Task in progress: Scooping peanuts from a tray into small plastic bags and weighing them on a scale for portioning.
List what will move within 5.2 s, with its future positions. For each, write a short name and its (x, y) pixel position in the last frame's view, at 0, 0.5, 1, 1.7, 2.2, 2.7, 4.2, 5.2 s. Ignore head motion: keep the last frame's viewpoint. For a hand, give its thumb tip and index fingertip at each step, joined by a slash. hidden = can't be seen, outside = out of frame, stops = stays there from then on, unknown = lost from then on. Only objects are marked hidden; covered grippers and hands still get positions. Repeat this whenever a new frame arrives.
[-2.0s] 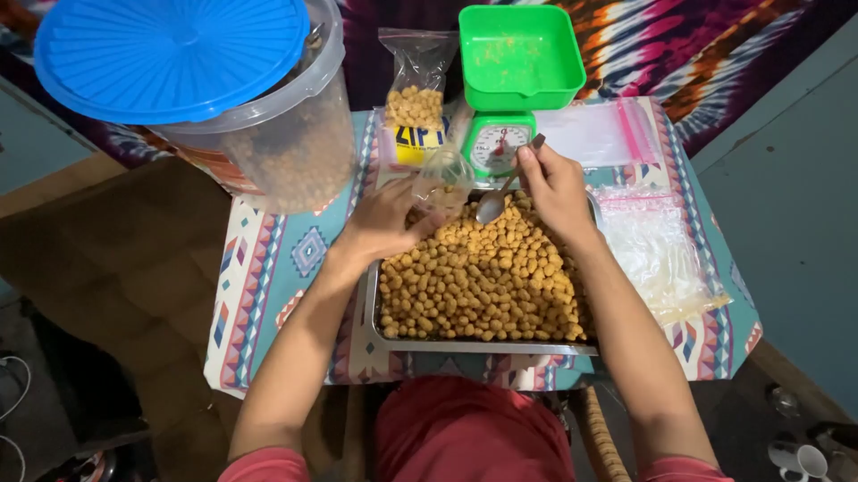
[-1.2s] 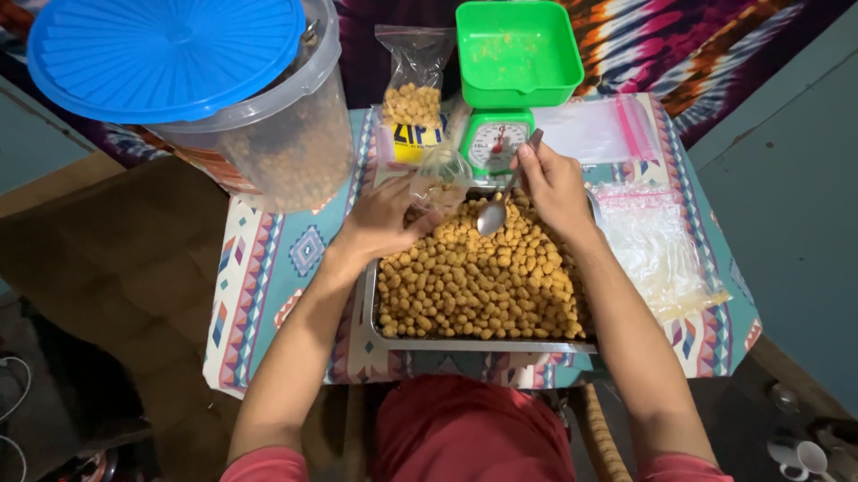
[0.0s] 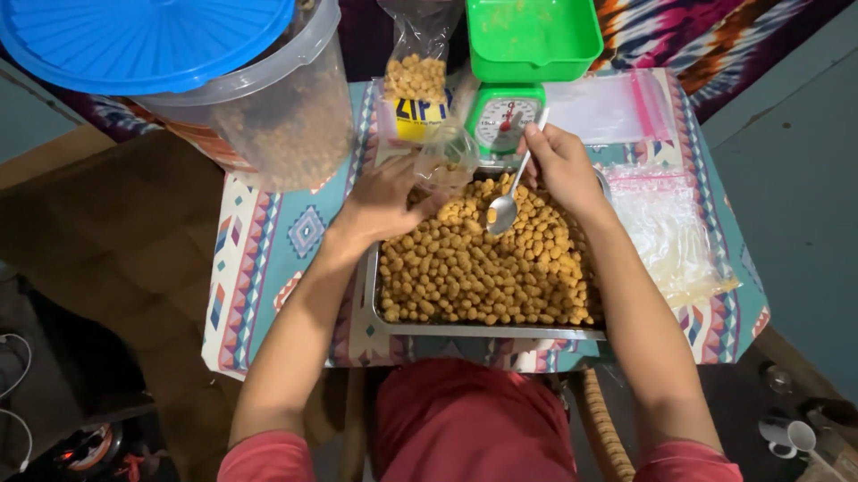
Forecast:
metal spoon: (517, 177) (522, 165) (521, 140) (507, 168) (504, 185) (512, 182) (501, 169) (515, 172)
left hand: (460, 199)/(447, 162) (454, 199)/(445, 160) (455, 195)/(440, 167) (454, 192)/(438, 173) (449, 190)/(434, 176) (455, 189)/(434, 177) (452, 194)/(436, 173) (437, 184)/(426, 181)
right hand: (530, 124)/(516, 152) (553, 111)/(531, 129) (568, 119)/(548, 123) (523, 131)/(515, 160) (510, 144)/(507, 170) (522, 134)/(512, 159) (513, 147)/(510, 168) (536, 127)/(522, 148)

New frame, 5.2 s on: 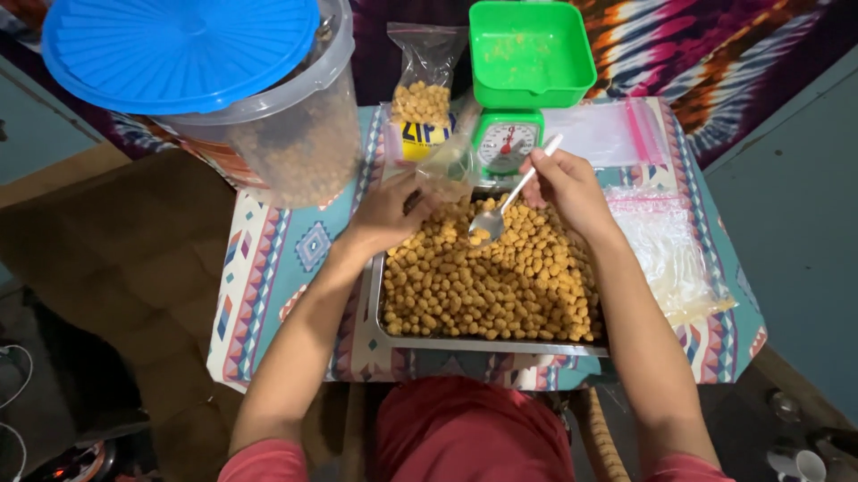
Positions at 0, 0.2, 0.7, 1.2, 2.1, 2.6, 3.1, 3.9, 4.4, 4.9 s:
metal spoon: (515, 191) (525, 184) (528, 159) (570, 138) (505, 199) (519, 191) (542, 169) (568, 145) (532, 179) (514, 177)
left hand: (440, 201)/(430, 199) (444, 206)/(432, 201) (447, 203)/(436, 195) (447, 203)/(433, 199) (447, 203)/(436, 193) (448, 203)/(434, 194) (448, 197)/(436, 195) (458, 198)/(439, 196) (450, 201)/(433, 195) (449, 194)/(434, 196)
right hand: (534, 149)/(521, 169) (559, 144)/(540, 158) (565, 148)/(548, 150) (625, 140)/(600, 135) (512, 167)/(509, 193) (533, 151)/(520, 175) (584, 137)/(562, 145) (612, 144)/(590, 140) (553, 143)/(537, 164) (535, 153)/(520, 172)

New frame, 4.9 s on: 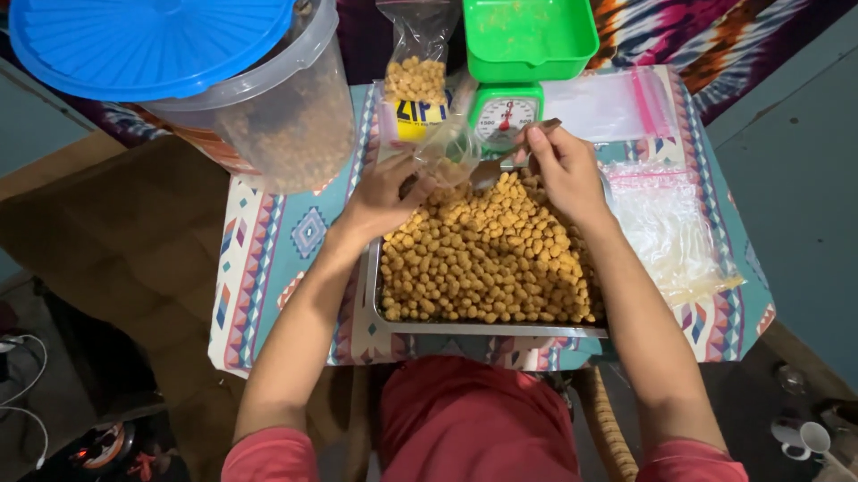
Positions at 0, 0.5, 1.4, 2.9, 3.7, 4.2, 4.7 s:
metal spoon: (511, 154) (516, 153) (516, 171) (585, 102) (531, 154) (528, 153) (501, 160)
left hand: (442, 174)/(428, 177) (440, 181)/(429, 174) (441, 183)/(431, 176) (435, 160)/(431, 156) (435, 168)/(439, 167) (444, 167)/(429, 160) (432, 164)/(433, 158)
right hand: (532, 128)/(518, 149) (538, 125)/(526, 148) (532, 130)/(519, 156) (651, 96)/(621, 94) (555, 120)/(541, 136) (554, 119)/(536, 140) (517, 134)/(505, 152)

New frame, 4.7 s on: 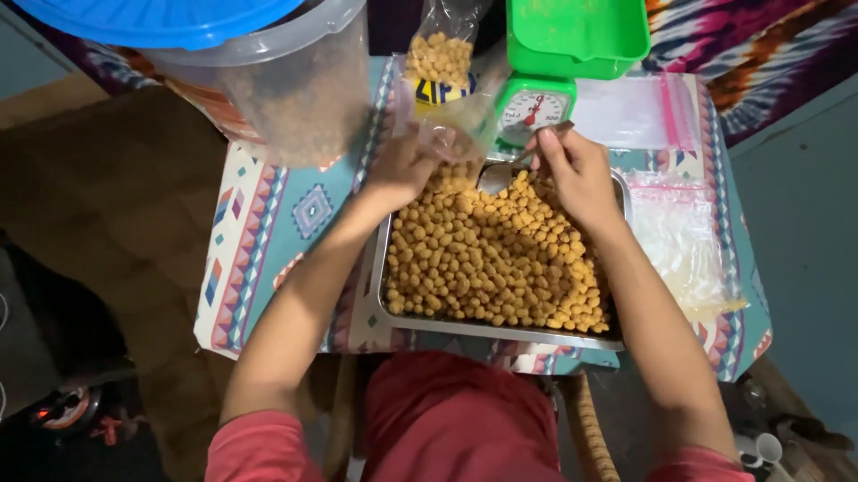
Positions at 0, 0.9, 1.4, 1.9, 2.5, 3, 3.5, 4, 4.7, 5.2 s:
metal spoon: (523, 158) (532, 164) (533, 169) (562, 154) (578, 113) (535, 162) (520, 178) (535, 174) (561, 107) (525, 167)
left hand: (449, 154)/(449, 147) (468, 158)/(459, 157) (467, 147)/(459, 154) (467, 149)/(460, 157) (462, 153)/(450, 148) (462, 154)/(454, 153) (465, 146)/(455, 161) (458, 143)/(458, 154) (462, 149)/(462, 156) (461, 151)/(458, 160)
right hand: (543, 133)/(527, 150) (555, 130)/(539, 152) (555, 126)/(538, 151) (602, 101)/(574, 123) (639, 117)/(607, 113) (556, 127)/(541, 147) (533, 139)/(523, 171) (554, 128)/(538, 157) (614, 99)/(580, 100) (547, 136)/(531, 156)

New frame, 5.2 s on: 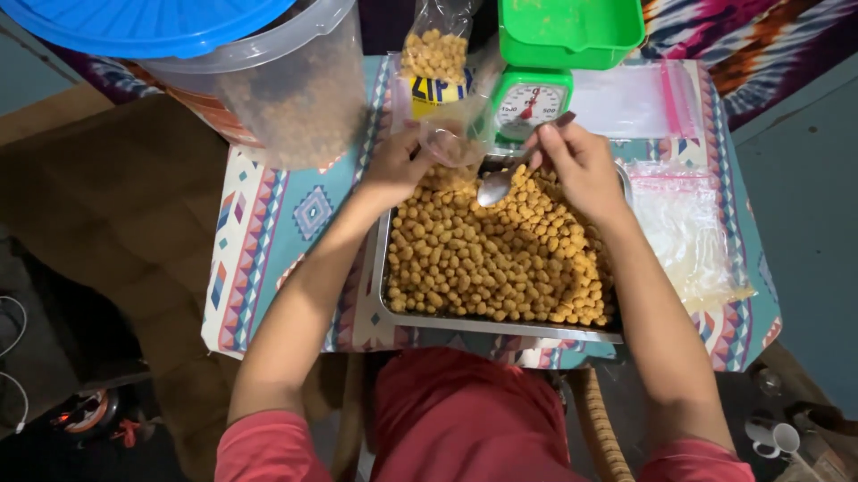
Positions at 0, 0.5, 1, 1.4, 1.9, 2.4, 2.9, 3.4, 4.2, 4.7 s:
metal spoon: (521, 161) (527, 155) (515, 168) (518, 169) (504, 209) (510, 192) (514, 191) (523, 190) (512, 197) (512, 195)
right hand: (542, 128)/(527, 149) (553, 115)/(537, 138) (530, 133)/(518, 156) (542, 138)/(527, 154) (521, 216)/(515, 210) (536, 202)/(531, 197) (526, 205)/(523, 200) (539, 205)/(534, 200) (531, 210)/(526, 203) (527, 212)/(521, 204)

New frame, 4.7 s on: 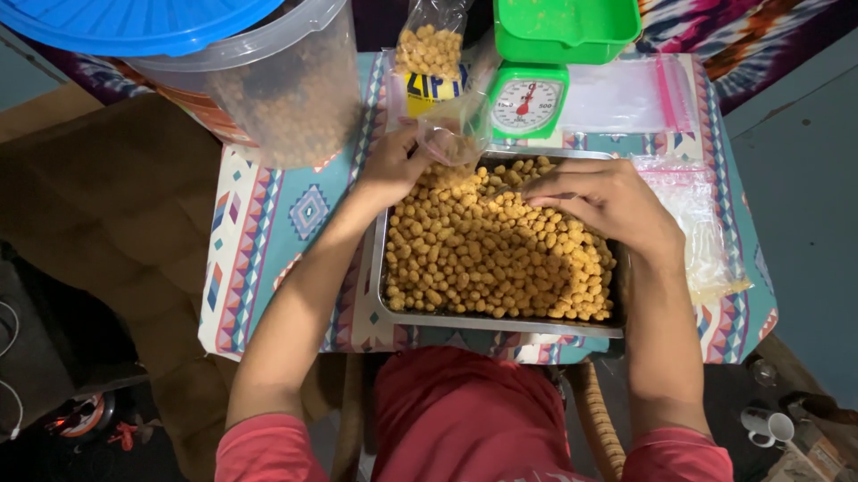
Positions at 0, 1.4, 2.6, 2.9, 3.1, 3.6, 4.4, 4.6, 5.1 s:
metal spoon: (512, 191) (545, 147) (530, 158) (533, 161) (533, 165) (580, 107) (583, 161) (573, 165) (553, 174)
left hand: (450, 135)/(454, 150) (451, 137)/(452, 142) (438, 112)/(446, 108) (428, 118)/(451, 106) (442, 119)/(442, 111) (443, 135)/(445, 104) (464, 149)/(447, 85) (454, 135)/(444, 83) (454, 139)/(452, 84)
right hand: (528, 208)/(521, 200) (560, 132)/(561, 144) (546, 127)/(537, 150) (545, 126)/(537, 153) (551, 127)/(543, 148) (622, 63)/(603, 89) (603, 138)/(605, 134) (596, 150)/(620, 132) (660, 107)/(641, 144)

